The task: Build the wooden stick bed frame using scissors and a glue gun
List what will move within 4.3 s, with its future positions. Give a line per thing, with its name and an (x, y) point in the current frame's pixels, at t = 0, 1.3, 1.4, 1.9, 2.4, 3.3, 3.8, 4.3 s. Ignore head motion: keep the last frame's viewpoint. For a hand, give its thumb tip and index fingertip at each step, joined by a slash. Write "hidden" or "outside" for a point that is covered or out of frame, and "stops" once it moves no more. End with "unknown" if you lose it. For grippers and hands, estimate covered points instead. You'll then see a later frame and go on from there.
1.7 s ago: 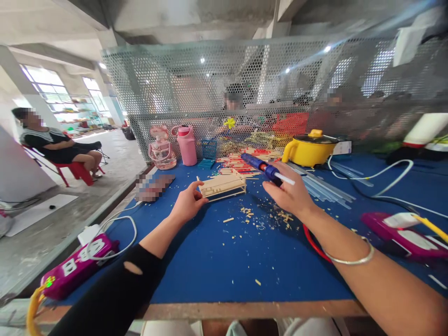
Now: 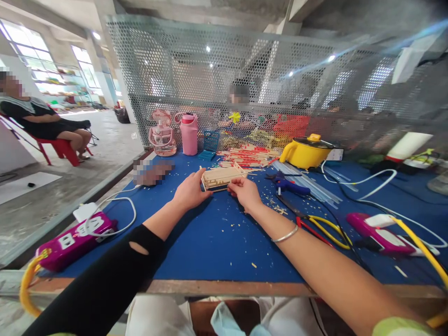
red-handled scissors: (302, 223) (302, 223) (302, 223) (302, 223) (302, 223) (303, 249) (290, 230) (318, 231)
short wooden stick piece: hidden hidden hidden hidden (222, 202) (243, 219) (270, 242) (240, 202)
left hand: (211, 192)/(207, 169) (219, 177)/(229, 160) (218, 177)/(229, 160) (213, 173)/(214, 167) (230, 205)/(229, 210) (249, 221)/(246, 226) (270, 248)/(259, 244) (242, 206)/(245, 214)
right hand: (227, 182)/(227, 181) (230, 183)/(232, 184) (230, 183)/(232, 184) (231, 185)/(232, 184) (264, 214)/(262, 202) (297, 254)/(277, 224) (266, 221)/(270, 222) (292, 220)/(292, 217)

